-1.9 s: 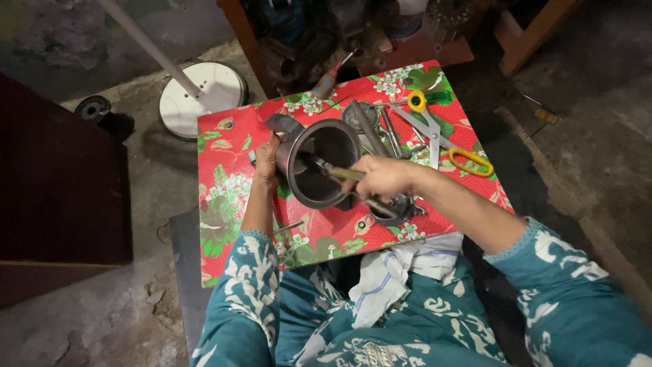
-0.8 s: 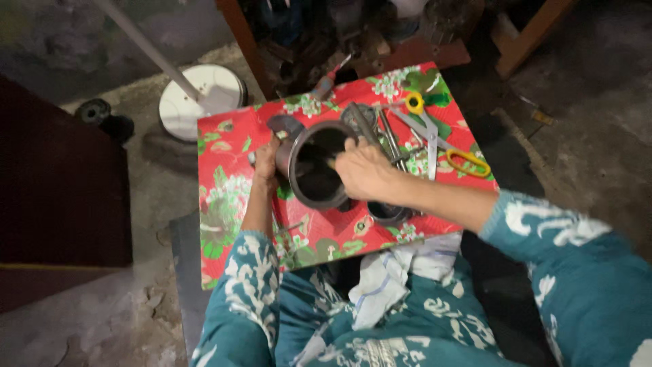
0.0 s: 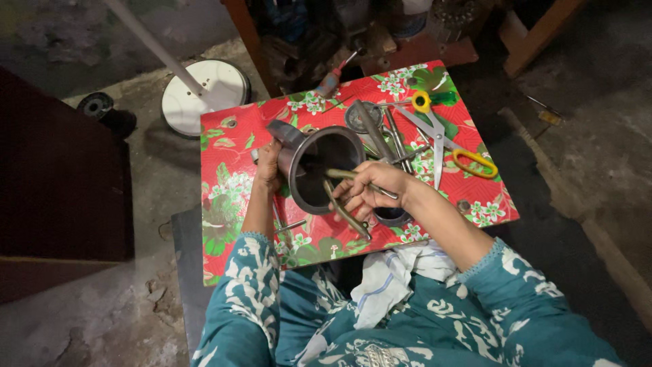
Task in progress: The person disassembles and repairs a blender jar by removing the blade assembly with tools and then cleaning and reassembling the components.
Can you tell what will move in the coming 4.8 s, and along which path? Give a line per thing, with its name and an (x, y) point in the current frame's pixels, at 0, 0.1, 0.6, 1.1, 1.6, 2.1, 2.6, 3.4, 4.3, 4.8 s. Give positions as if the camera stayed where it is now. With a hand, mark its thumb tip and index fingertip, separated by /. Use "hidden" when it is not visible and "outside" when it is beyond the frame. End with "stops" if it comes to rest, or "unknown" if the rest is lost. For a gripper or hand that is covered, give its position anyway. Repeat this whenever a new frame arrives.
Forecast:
olive-handled pliers: (339, 186) (339, 186) (338, 187) (342, 190) (345, 187) (348, 183) (352, 183) (353, 179) (343, 187) (344, 193)
left hand: (278, 138)/(283, 141) (278, 139)/(283, 142) (277, 139)/(282, 141) (280, 138)/(291, 133) (286, 138)/(295, 134) (293, 132)/(303, 130) (297, 127)/(302, 131) (298, 124)/(308, 128) (288, 134)/(294, 129) (294, 134)/(298, 135)
right hand: (356, 189)/(338, 196) (357, 189)/(338, 197) (355, 191)/(333, 200) (360, 196)/(339, 199) (360, 195)/(349, 195) (366, 191)/(361, 192) (371, 195)/(365, 191) (367, 192)/(359, 195) (365, 194)/(349, 196) (361, 205)/(354, 201)

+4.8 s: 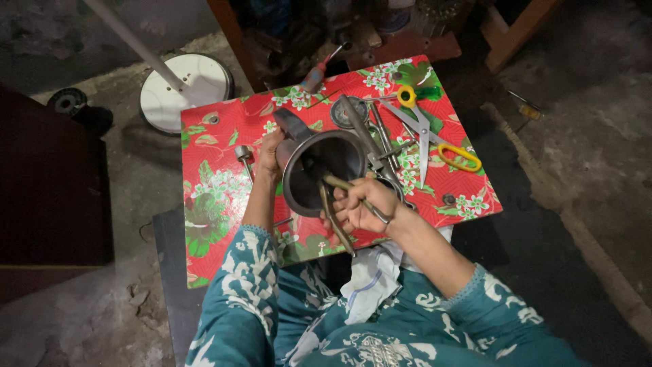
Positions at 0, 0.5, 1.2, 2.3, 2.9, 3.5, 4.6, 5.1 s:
steel blender jar: (318, 170) (322, 172) (320, 165) (318, 168) (319, 163) (317, 164) (319, 139) (319, 142)
olive-handled pliers: (334, 191) (349, 184) (345, 184) (345, 182) (350, 178) (343, 180) (391, 154) (404, 136)
left hand: (281, 132)/(285, 133) (289, 132)/(289, 134) (282, 126)/(288, 130) (282, 130)/(287, 129) (279, 125)/(291, 130) (280, 127)/(290, 129) (265, 119)/(291, 121) (268, 123)/(290, 126)
right hand: (352, 203)/(345, 199) (359, 199)/(357, 201) (364, 191)/(341, 197) (359, 192)/(354, 192) (367, 192)/(356, 194) (361, 184)/(342, 194) (406, 174)/(405, 160) (406, 159)/(408, 143)

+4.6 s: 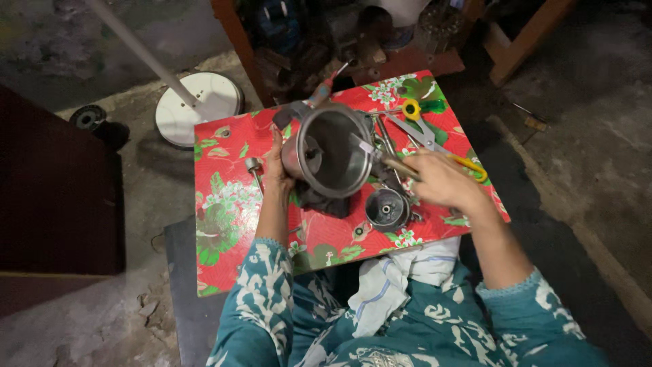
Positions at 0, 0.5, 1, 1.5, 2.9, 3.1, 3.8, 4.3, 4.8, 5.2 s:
steel blender jar: (326, 151) (327, 154) (331, 163) (327, 159) (328, 162) (328, 159) (326, 168) (323, 162) stops
olive-handled pliers: (397, 165) (411, 147) (405, 155) (398, 163) stops
left hand: (274, 132)/(300, 133) (277, 135)/(298, 138) (284, 135)/(304, 137) (285, 136)/(306, 137) (286, 136)/(307, 138) (287, 134)/(307, 135) (288, 143)/(270, 133) (310, 136)/(303, 106) (314, 130)/(310, 104) (315, 129)/(310, 103)
right hand: (413, 186)/(412, 171) (413, 170)/(415, 155) (362, 146)/(369, 143) (322, 164)/(325, 160) (330, 170)/(330, 155) (331, 166)/(334, 154) (321, 173)/(324, 171) (325, 183)/(329, 149) (327, 175)/(324, 162) (315, 173)/(321, 158)

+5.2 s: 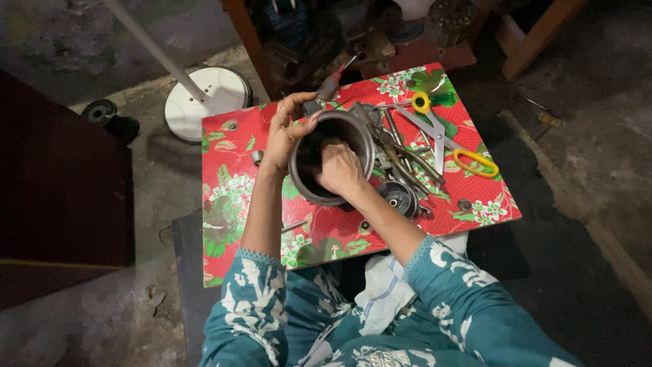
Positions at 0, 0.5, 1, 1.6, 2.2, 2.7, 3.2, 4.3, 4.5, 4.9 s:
steel blender jar: (328, 155) (328, 158) (327, 158) (328, 159) (331, 155) (329, 156) (330, 157) (324, 145) (314, 135) (271, 117)
left hand: (318, 124)/(314, 97) (320, 126)/(317, 99) (320, 123)/(317, 99) (324, 125)/(320, 99) (327, 121)/(322, 97) (327, 120)/(322, 97) (328, 119)/(324, 95) (301, 125)/(288, 93) (278, 128)/(259, 102) (240, 125)/(242, 111)
right hand: (319, 170)/(325, 155) (310, 162)/(306, 151) (316, 164)/(320, 136) (315, 167)/(315, 163) (308, 157)/(324, 140) (315, 166)/(307, 156) (314, 160)/(331, 139) (358, 138)/(366, 121) (373, 142)/(378, 132) (370, 142)/(376, 135)

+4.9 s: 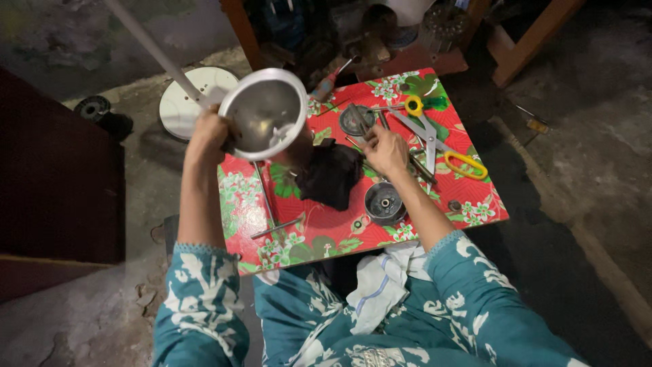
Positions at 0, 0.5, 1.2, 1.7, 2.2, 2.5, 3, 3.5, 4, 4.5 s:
steel blender jar: (265, 117) (303, 134) (322, 152) (334, 155) (344, 160) (306, 142) (297, 143) stops
left hand: (233, 124)/(236, 111) (271, 128)/(275, 112) (285, 140)/(281, 119) (298, 145)/(295, 121) (337, 191)/(316, 167) (264, 116)/(266, 128) (255, 126)/(259, 134) (259, 119)/(263, 121) stops
right hand: (362, 146)/(368, 139) (361, 149)/(368, 138) (347, 129)/(355, 123) (337, 163)/(333, 160) (336, 141)/(336, 132) (383, 117)/(386, 111) (325, 169)/(336, 139) (324, 163)/(326, 137) (321, 163)/(323, 140) (330, 155)/(340, 125)

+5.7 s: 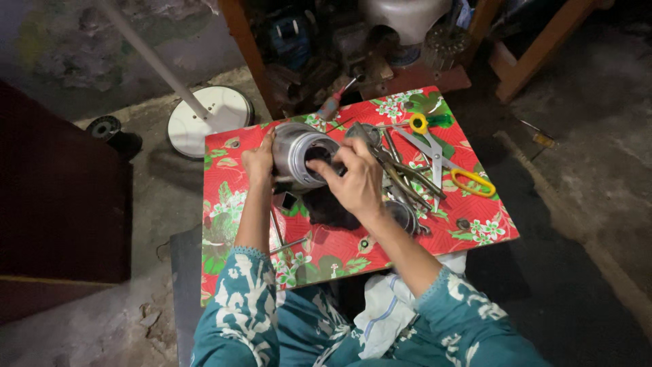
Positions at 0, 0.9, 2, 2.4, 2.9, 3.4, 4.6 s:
steel blender jar: (306, 155) (307, 156) (308, 156) (308, 154) (308, 155) (309, 156) (296, 128)
left hand: (272, 131)/(271, 152) (273, 132)/(275, 153) (274, 133)/(273, 150) (275, 131)/(272, 152) (274, 131)/(275, 150) (275, 132)/(274, 155) (315, 162)/(316, 157)
right hand: (314, 165)/(335, 159) (317, 165)/(337, 163) (331, 171)/(326, 150) (326, 174)/(326, 154) (331, 168)/(325, 148) (330, 172)/(327, 158) (381, 168)/(392, 158)

